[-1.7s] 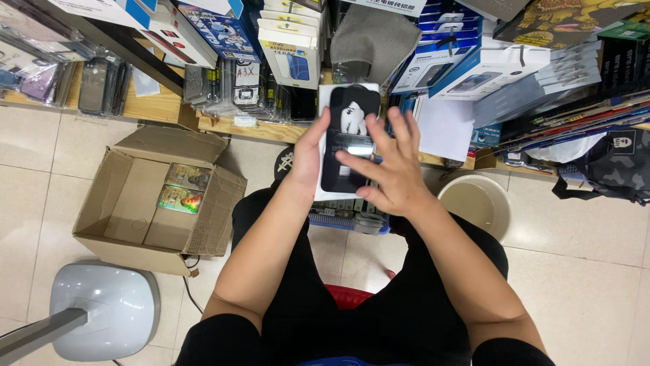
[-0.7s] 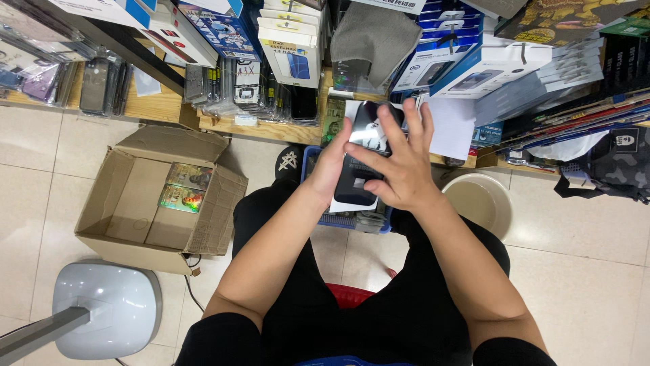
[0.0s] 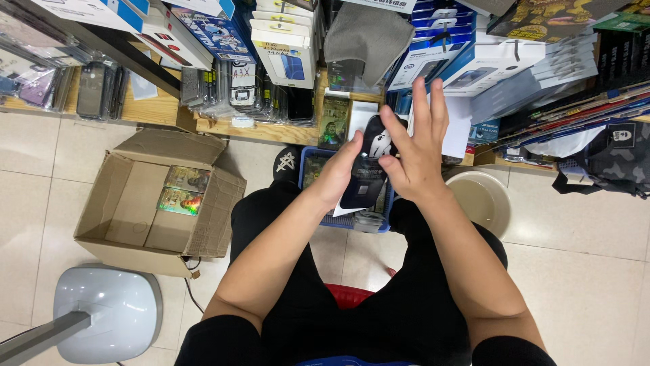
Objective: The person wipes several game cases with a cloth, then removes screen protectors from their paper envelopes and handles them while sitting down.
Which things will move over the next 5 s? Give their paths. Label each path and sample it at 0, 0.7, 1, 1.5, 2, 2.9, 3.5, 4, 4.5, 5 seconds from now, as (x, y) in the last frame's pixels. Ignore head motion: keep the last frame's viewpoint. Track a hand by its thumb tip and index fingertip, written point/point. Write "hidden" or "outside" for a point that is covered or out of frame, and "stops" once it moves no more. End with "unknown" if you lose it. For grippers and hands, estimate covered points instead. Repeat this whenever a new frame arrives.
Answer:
black screen protector with gorilla print: (370, 163) (354, 158) (335, 144) (326, 134) (323, 127) (336, 130) (382, 118) (386, 124) (389, 118) (416, 115)
white paper envelope: (357, 153) (368, 168) (352, 144) (350, 141) (331, 172) (323, 148) (369, 137) (370, 117) (359, 95) (332, 108)
left hand: (366, 135)/(381, 129) (348, 119)/(363, 124) (327, 105)/(349, 113) (305, 110)/(347, 108) (285, 101)/(310, 79) (317, 101)/(325, 80) (401, 134)/(393, 88) (403, 150)/(364, 77) (372, 115)/(364, 70) (327, 100)/(344, 103)
right hand: (381, 167)/(380, 113) (379, 198)/(371, 137) (360, 242)/(339, 189) (364, 231)/(345, 175) (357, 225)/(341, 179) (358, 241)/(333, 195) (412, 130)/(387, 94) (411, 115)/(386, 81) (426, 92)/(386, 75) (476, 81)/(400, 69)

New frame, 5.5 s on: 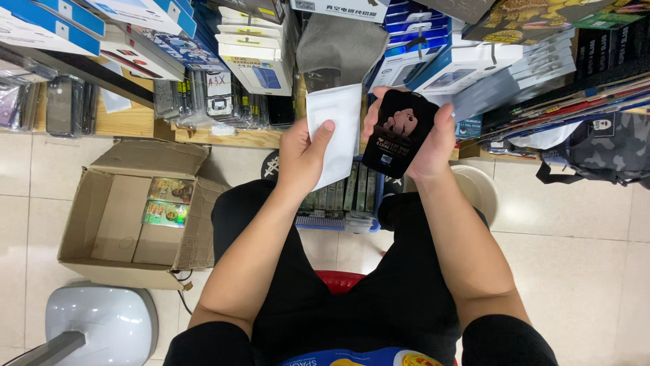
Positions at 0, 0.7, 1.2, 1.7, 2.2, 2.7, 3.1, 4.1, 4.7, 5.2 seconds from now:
black screen protector with gorilla print: (399, 133) (431, 115) (444, 130) (418, 147) (417, 146) (466, 124) (450, 125) (440, 117) (389, 96) hidden
white paper envelope: (334, 132) (345, 119) (353, 120) (338, 116) (351, 121) (361, 124) (361, 126) (393, 135) (365, 147) (362, 149)
left hand: (331, 123)/(335, 138) (344, 130)/(343, 118) (348, 132)/(357, 128) (344, 127)/(356, 127) (353, 131)/(364, 127) (344, 135)/(359, 127) (346, 138)/(361, 129) (391, 155)/(390, 137) (356, 125)/(368, 122) (354, 123)/(365, 121)
right hand: (457, 106)/(376, 88) (503, 80)/(442, 68) (525, 103)/(470, 80) (464, 116)/(428, 95) (464, 113)/(428, 92) (559, 106)/(505, 78) (530, 97)/(480, 84) (492, 89)/(480, 85) (418, 103)/(411, 77) (373, 132)/(376, 117)

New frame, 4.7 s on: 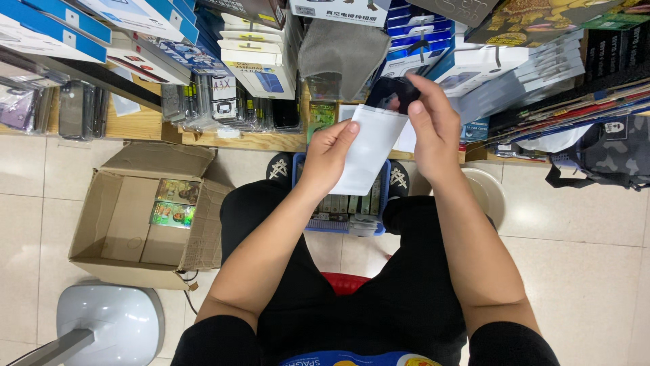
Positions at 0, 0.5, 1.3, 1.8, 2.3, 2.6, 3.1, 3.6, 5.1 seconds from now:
white paper envelope: (366, 150) (361, 154) (350, 118) (359, 115) (354, 108) (346, 106) (360, 107) (362, 115) (334, 140)
left hand: (356, 129)/(369, 126) (354, 127)/(366, 125) (337, 123)/(319, 107) (354, 124)/(320, 105) (325, 112)/(324, 102) (321, 106)/(319, 98) (336, 113)/(322, 104) (358, 121)/(323, 109) (312, 113)/(315, 103)
right hand: (418, 107)/(411, 81) (373, 136)/(376, 120) (370, 120)/(383, 111) (361, 123)/(390, 119) (385, 115)/(397, 107) (378, 122)/(417, 81) (394, 106)/(400, 104) (363, 124)/(393, 118) (344, 148)/(337, 136)

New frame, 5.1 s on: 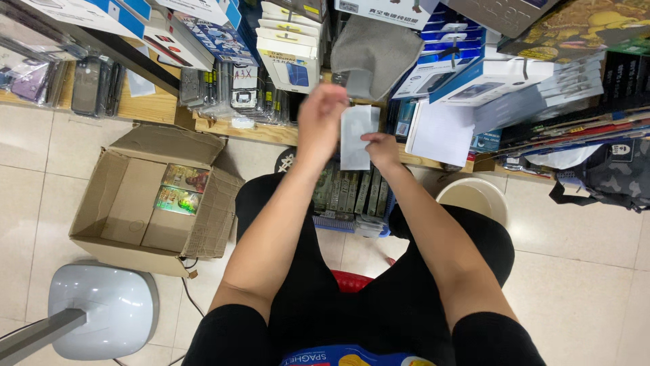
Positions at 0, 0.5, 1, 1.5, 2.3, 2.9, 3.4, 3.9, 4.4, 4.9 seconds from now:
white paper envelope: (355, 137) (340, 121) stops
white paper envelope: (375, 120) (375, 120) (376, 63) (375, 81) (465, 212) (456, 155) (438, 174) (461, 214) (474, 220) (464, 197)
black screen protector with gorilla print: hidden hidden hidden hidden hidden hidden (419, 109) (456, 141) (494, 131) (410, 169)
left hand: (343, 107)/(348, 98) (394, 178)/(390, 164) (394, 195)/(390, 177) (397, 192)/(397, 178) (406, 111)/(396, 106) (398, 123)/(406, 121) (410, 155)/(418, 146) (429, 193)/(448, 188) (426, 181)/(461, 197) (395, 138)/(439, 166)
right hand: (362, 146)/(356, 134) (347, 131)/(341, 124) (356, 137)/(364, 124) (371, 136)/(369, 142) (391, 150)/(386, 144) (372, 174)/(369, 174) (455, 144)/(438, 123) (504, 150)/(460, 107) (564, 103)/(536, 82) (455, 126)/(430, 118)

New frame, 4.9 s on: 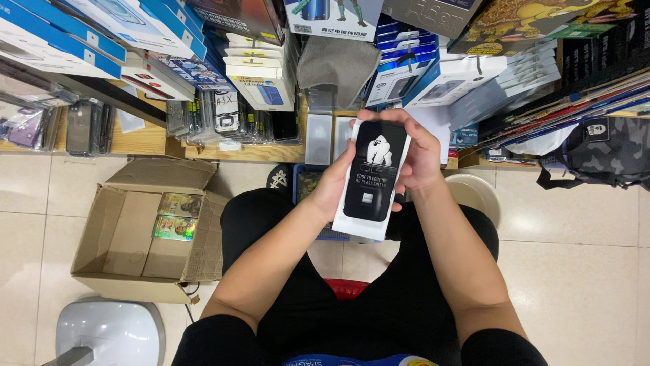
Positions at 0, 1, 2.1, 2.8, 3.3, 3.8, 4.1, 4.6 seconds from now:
white paper envelope: (365, 183) (320, 146) (316, 147) (343, 174) (343, 168) (329, 158) (319, 149) (310, 135)
black screen protector with gorilla print: (374, 171) (334, 139) (337, 143) (360, 167) (358, 165) (352, 154) (339, 145) (307, 124)
left hand: (354, 143)/(401, 165) (313, 114)/(347, 115) (319, 119)/(352, 124) (345, 137)/(368, 136) (354, 135)/(373, 134) (344, 124)/(358, 126) (320, 116)/(354, 115) (276, 104)/(325, 94)
right hand: (411, 126)/(386, 121) (339, 206)/(319, 164) (349, 207)/(335, 158) (370, 180)/(354, 136) (362, 173)/(361, 122) (370, 159)/(381, 108) (368, 179)/(362, 128) (354, 199)/(337, 155)

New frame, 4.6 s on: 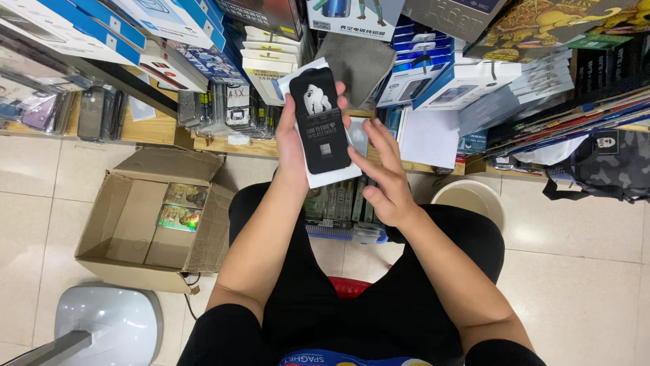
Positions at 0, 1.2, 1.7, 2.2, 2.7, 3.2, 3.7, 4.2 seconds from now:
white paper envelope: (323, 132) (329, 142) (330, 145) (360, 172) (375, 145) (372, 143) (348, 146) (360, 145)
black screen protector with gorilla print: (320, 121) (323, 119) (343, 130) (374, 152) (387, 147) (395, 160) (424, 157) (414, 156)
left hand: (291, 99)/(339, 92) (286, 94)/(323, 78) (328, 105)/(333, 82) (380, 147)/(389, 115) (394, 184)/(375, 108) (399, 173)/(378, 104) (360, 144)/(359, 100) (383, 154)/(374, 109)
right hand: (365, 197)/(350, 152) (373, 200)/(359, 158) (357, 220)/(337, 183) (401, 176)/(377, 138) (425, 152)/(390, 123) (426, 149)/(389, 119) (479, 134)/(413, 110) (462, 132)/(402, 113)

